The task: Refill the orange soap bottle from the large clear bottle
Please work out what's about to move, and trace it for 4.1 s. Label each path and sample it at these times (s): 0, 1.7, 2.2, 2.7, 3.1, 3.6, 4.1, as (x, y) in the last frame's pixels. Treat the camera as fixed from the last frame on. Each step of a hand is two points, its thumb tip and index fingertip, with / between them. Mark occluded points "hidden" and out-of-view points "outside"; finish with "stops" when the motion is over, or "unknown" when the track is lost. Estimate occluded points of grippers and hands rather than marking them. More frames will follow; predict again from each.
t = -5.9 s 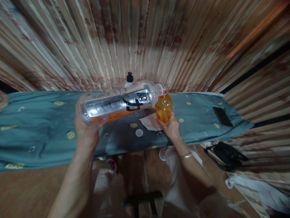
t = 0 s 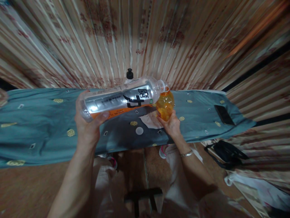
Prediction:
large clear bottle with silver label: (124, 99) (125, 99) (122, 100) (121, 101) (120, 102) stops
left hand: (110, 114)/(94, 94) (108, 114)/(90, 92) (107, 114)/(87, 93) unknown

